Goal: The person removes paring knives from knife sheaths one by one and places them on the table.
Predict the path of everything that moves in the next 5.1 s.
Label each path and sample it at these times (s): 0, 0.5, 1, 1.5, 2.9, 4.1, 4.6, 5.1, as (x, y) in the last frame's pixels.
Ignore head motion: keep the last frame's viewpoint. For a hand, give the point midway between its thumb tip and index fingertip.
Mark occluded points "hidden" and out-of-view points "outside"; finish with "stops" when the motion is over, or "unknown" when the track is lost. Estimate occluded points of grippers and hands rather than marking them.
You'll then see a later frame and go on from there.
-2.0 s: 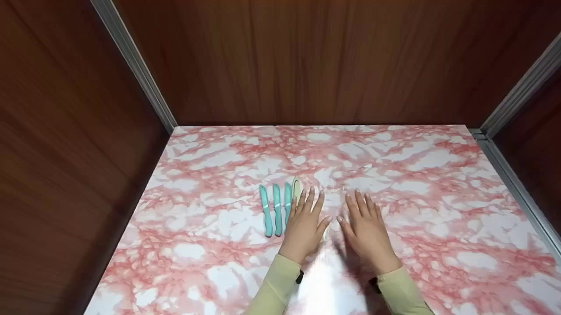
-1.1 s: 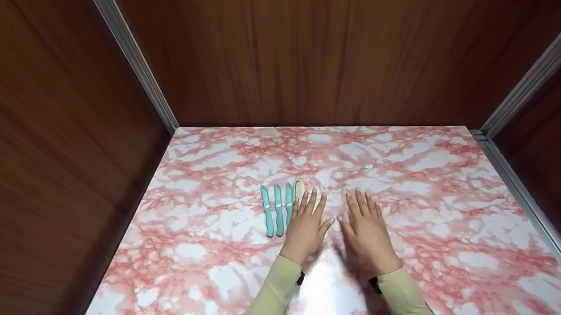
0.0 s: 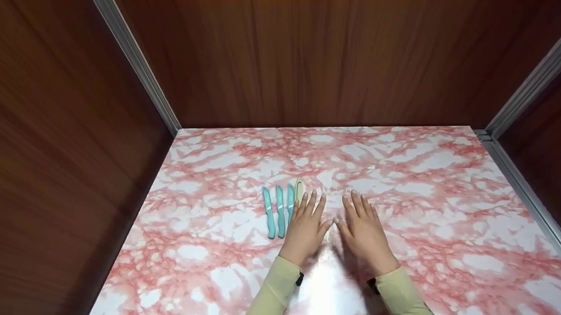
left hand: (333, 205) (328, 201) (319, 198) (311, 195) (311, 191) (310, 198) stops

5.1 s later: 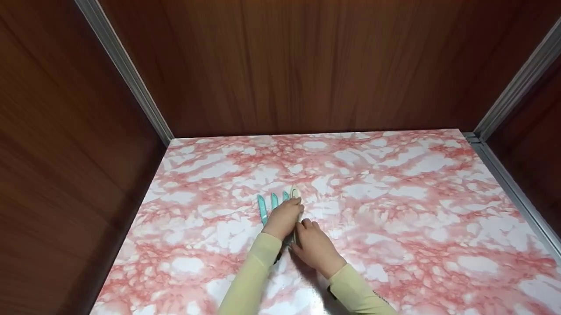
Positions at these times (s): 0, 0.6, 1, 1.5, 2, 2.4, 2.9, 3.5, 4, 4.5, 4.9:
pale green knife sheath: (296, 194) (295, 195) (295, 194) (295, 194) (296, 194) (296, 194) (299, 194) (298, 194) (298, 196) (297, 198) (311, 209)
paring knife with pale green handle: (296, 232) hidden hidden hidden (301, 216) (302, 216) (307, 216) (313, 214) (320, 216) (326, 216) (331, 218)
left hand: (306, 208) (305, 210) (307, 210) (307, 210) (307, 210) (309, 208) (311, 206) (316, 207) (320, 208) (323, 210) (326, 212)
right hand: (298, 231) (298, 223) (300, 220) (301, 221) (302, 222) (306, 224) (313, 223) (319, 219) (327, 217) (332, 218) (337, 220)

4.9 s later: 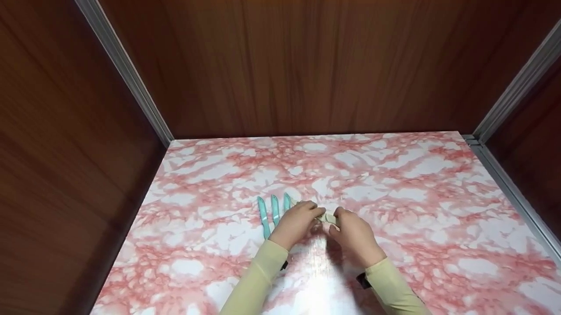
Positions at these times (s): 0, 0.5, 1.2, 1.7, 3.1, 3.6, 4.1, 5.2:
pale green knife sheath: (311, 211) (319, 219) (324, 225) (325, 231) (332, 231) (335, 232) (335, 235) (335, 237)
paring knife with pale green handle: (331, 220) (336, 222) (340, 226) (343, 230) (348, 230) (351, 231) (351, 234) (352, 236)
left hand: (327, 214) (330, 217) (333, 224) (335, 228) (341, 230) (342, 231) (343, 233) (344, 236)
right hand: (338, 222) (342, 222) (347, 225) (348, 230) (353, 229) (355, 231) stops

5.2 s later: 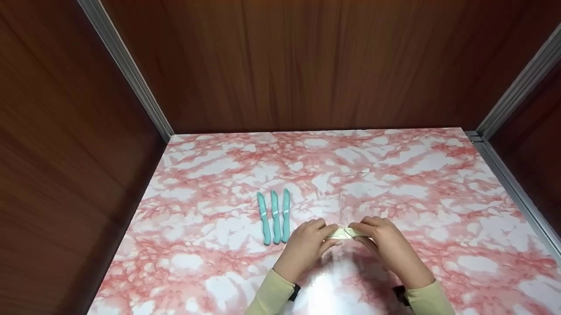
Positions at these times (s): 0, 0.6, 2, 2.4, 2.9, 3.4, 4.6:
paring knife with pale green handle: (351, 233) (351, 233) (358, 231) stops
right hand: (356, 231) (356, 232) (365, 229) (368, 228) stops

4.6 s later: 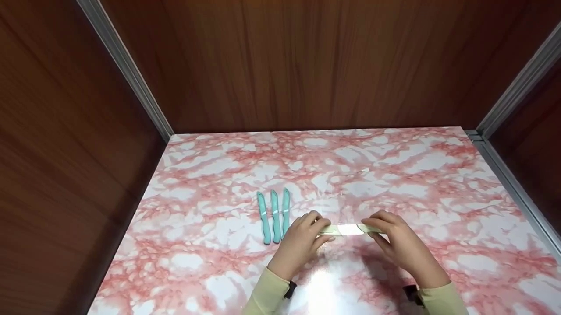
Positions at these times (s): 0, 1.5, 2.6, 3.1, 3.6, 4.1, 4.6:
paring knife with pale green handle: (361, 228) (369, 230) (372, 231) (372, 232) (373, 231) stops
left hand: (336, 230) (336, 231) (336, 226) (333, 225) (325, 228) stops
right hand: (369, 226) (377, 226) (381, 229) (381, 229) (382, 230) (385, 230) (387, 232)

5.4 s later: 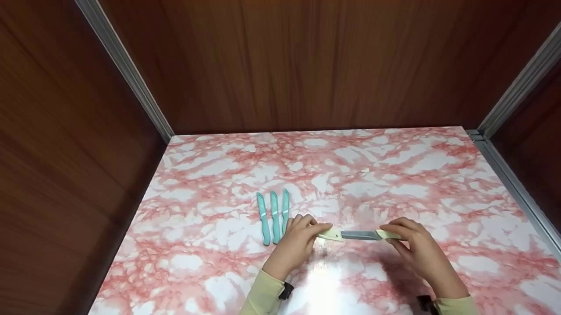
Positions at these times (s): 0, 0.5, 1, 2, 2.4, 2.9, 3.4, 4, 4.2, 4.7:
pale green knife sheath: (323, 234) (324, 234) (325, 235) (326, 239) (327, 239) (327, 238) (327, 237) (330, 238) (335, 240) (345, 247)
paring knife with pale green handle: (379, 234) (379, 234) (379, 235) (382, 239) (383, 241) (385, 241) (391, 242) (399, 239) (402, 239) (406, 237)
left hand: (332, 226) (335, 230) (334, 233) (336, 237) (338, 238) (339, 236) (337, 235) (341, 237) (344, 241) (354, 250)
right hand: (388, 233) (387, 233) (389, 234) (392, 239) (392, 240) (393, 239) (399, 240) (408, 237) (411, 237) (416, 235)

